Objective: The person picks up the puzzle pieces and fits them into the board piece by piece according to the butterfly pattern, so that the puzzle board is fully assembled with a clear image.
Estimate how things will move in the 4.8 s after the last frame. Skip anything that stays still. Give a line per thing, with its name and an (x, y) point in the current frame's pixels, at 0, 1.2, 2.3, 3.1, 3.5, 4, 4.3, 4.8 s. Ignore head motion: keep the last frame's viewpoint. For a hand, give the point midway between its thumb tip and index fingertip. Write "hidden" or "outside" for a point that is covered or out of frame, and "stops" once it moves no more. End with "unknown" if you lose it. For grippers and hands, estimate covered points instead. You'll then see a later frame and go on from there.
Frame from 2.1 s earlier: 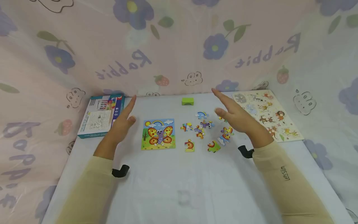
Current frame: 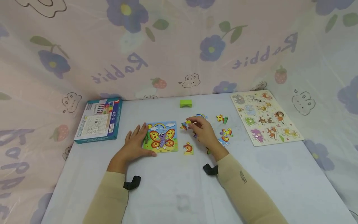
puzzle piece with yellow sun: (186, 125) (159, 130) (156, 128) stops
right hand: (190, 122) (167, 144) (155, 139) (179, 113) (210, 102) (206, 112) (204, 116) (204, 117)

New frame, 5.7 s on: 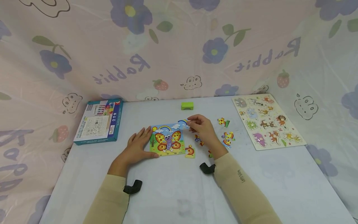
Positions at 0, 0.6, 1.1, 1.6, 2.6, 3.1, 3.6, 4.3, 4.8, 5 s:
blue puzzle piece with rainbow: (183, 124) (171, 129) (166, 130) stops
right hand: (189, 121) (178, 126) (171, 128) (163, 139) (161, 138) (161, 132) (180, 120) (194, 138) (192, 154) (191, 151)

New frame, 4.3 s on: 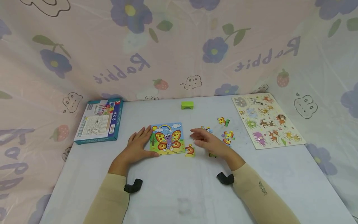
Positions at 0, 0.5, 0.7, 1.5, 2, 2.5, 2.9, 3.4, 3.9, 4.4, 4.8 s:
puzzle piece with orange wing: (190, 151) (191, 150) (191, 149) (193, 141) (192, 137) (183, 134) (177, 130) (176, 128) (172, 131) (167, 136) (162, 139)
right hand: (194, 137) (192, 153) (191, 151) (194, 141) (196, 135) (187, 132) (181, 128) (180, 126) (176, 128) (171, 134) (167, 137)

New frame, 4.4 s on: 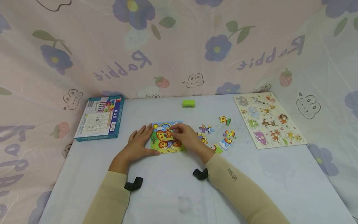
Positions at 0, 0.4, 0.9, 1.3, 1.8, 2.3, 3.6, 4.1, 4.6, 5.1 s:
puzzle piece with orange wing: (168, 134) (163, 137) (163, 138) (163, 134) (171, 124) (177, 124) (179, 130) (178, 132) (178, 140) (177, 144)
right hand: (172, 132) (168, 136) (167, 133) (170, 131) (178, 124) (181, 122) (181, 124) (180, 127) (180, 137) (181, 143)

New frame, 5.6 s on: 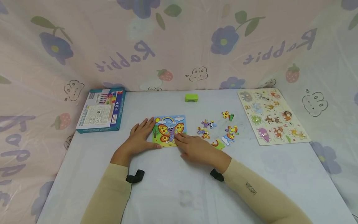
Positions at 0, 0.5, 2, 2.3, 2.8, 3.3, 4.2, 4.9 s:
puzzle piece with yellow wing and tree: (228, 116) (228, 116) (228, 116) (228, 116) (226, 116) (227, 118) (209, 124) (187, 131)
right hand: (178, 149) (181, 149) (239, 101) (235, 105) (228, 116) (228, 117) (211, 117) (192, 130)

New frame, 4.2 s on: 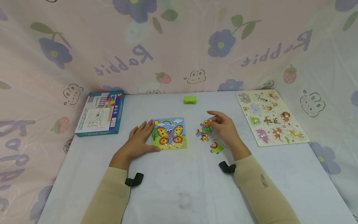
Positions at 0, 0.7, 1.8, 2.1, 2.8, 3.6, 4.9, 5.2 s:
puzzle piece with yellow wing and tree: (208, 126) (186, 132) (159, 133) stops
right hand: (210, 118) (190, 132) (166, 133) (165, 133) (162, 144) (161, 142) (215, 122) (231, 119)

